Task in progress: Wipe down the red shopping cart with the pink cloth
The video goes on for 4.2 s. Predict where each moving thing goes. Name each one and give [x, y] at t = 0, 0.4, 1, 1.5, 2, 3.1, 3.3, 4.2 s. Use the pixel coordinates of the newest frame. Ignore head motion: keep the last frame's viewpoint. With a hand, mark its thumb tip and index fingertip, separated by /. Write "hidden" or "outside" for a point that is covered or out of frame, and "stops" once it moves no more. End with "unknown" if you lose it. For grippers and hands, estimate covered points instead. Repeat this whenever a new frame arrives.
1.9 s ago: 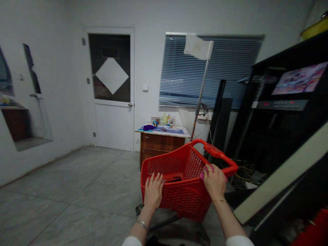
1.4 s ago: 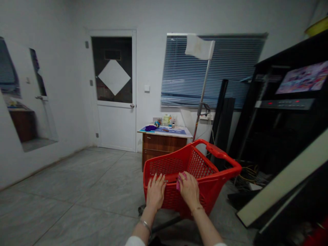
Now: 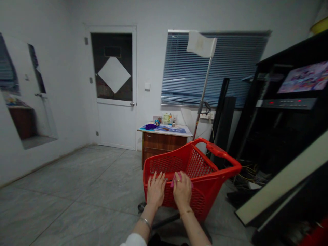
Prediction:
pink cloth: [176, 180] [209, 171] [174, 182] [194, 177] [200, 174] [202, 175] [173, 182] [169, 182]
right hand: [177, 180]/[176, 173] [208, 169]/[208, 165] [176, 181]/[175, 174] [196, 175]/[196, 169] [202, 172]/[201, 167] [201, 172]/[202, 167] [176, 179]/[176, 173] [169, 180]/[169, 173]

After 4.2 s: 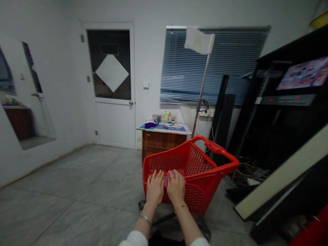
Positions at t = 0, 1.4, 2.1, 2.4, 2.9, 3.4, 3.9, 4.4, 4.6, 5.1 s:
pink cloth: [168, 180] [180, 178] [192, 173] [174, 176] [192, 171] [196, 168] [171, 176] [194, 170] [174, 175] [198, 167]
right hand: [169, 178]/[168, 171] [183, 174]/[183, 168] [191, 170]/[194, 165] [171, 177]/[174, 170] [189, 171]/[189, 166] [195, 170]/[193, 165] [170, 178]/[169, 171] [190, 170]/[194, 164] [172, 177]/[174, 170] [196, 169]/[196, 164]

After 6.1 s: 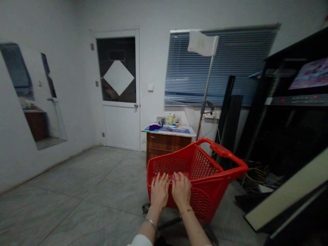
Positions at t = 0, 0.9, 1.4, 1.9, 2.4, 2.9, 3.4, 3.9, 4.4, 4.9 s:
pink cloth: [176, 178] [179, 178] [185, 177] [209, 169] [177, 177] [183, 174] [202, 171] [185, 175] [178, 177] [202, 170]
right hand: [175, 179]/[175, 173] [179, 179]/[178, 172] [185, 177]/[185, 171] [207, 169]/[206, 165] [177, 180]/[176, 172] [183, 177]/[183, 170] [202, 172]/[201, 167] [186, 177]/[184, 170] [179, 178]/[178, 172] [203, 171]/[202, 167]

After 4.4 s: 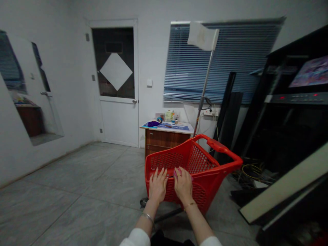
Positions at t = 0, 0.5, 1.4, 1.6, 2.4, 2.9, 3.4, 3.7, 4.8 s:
pink cloth: [177, 173] [201, 166] [180, 175] [201, 169] [209, 166] [190, 172] [180, 174] [206, 166] [181, 174]
right hand: [177, 174]/[177, 168] [202, 168]/[200, 163] [180, 175]/[178, 170] [199, 170]/[197, 166] [209, 168]/[207, 163] [191, 172]/[190, 166] [180, 176]/[179, 169] [203, 168]/[203, 162] [181, 175]/[181, 167]

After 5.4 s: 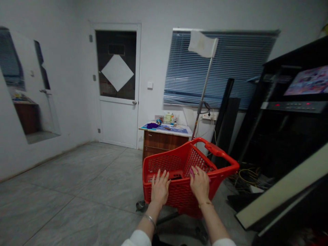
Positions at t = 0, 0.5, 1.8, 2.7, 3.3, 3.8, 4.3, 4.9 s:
red shopping cart: [184, 180] [184, 179] hidden [184, 180] [184, 180] [185, 179] [183, 181] [173, 180]
pink cloth: [193, 172] [203, 168] [194, 173] [203, 168] [198, 172] [174, 178] [214, 168] [200, 172]
right hand: [191, 173]/[190, 167] [203, 169]/[202, 164] [193, 174]/[192, 168] [204, 170]/[204, 165] [197, 173]/[196, 167] [174, 181]/[171, 173] [215, 170]/[213, 165] [201, 173]/[196, 168]

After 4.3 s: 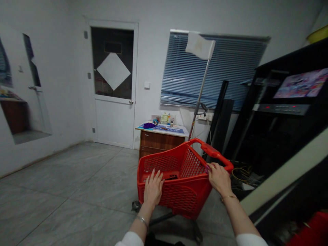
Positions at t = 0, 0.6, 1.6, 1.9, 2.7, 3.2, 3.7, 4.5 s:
red shopping cart: [179, 180] [170, 179] [169, 175] [170, 177] [171, 171] [171, 170] [170, 172] [173, 169]
pink cloth: [210, 168] [196, 171] [176, 176] [190, 163] [188, 159] [188, 159] [176, 158] [189, 159]
left hand: [162, 181]/[164, 174] [182, 177]/[184, 170] [171, 169]/[172, 163] [160, 165]/[162, 160] [159, 156]/[160, 152] [161, 156]/[161, 151] [166, 158]/[168, 152] [167, 157]/[169, 151]
right hand: [210, 169]/[209, 165] [197, 172]/[193, 168] [176, 171]/[172, 164] [191, 160]/[189, 155] [190, 156]/[189, 152] [188, 158]/[188, 152] [175, 160]/[176, 152] [190, 158]/[192, 153]

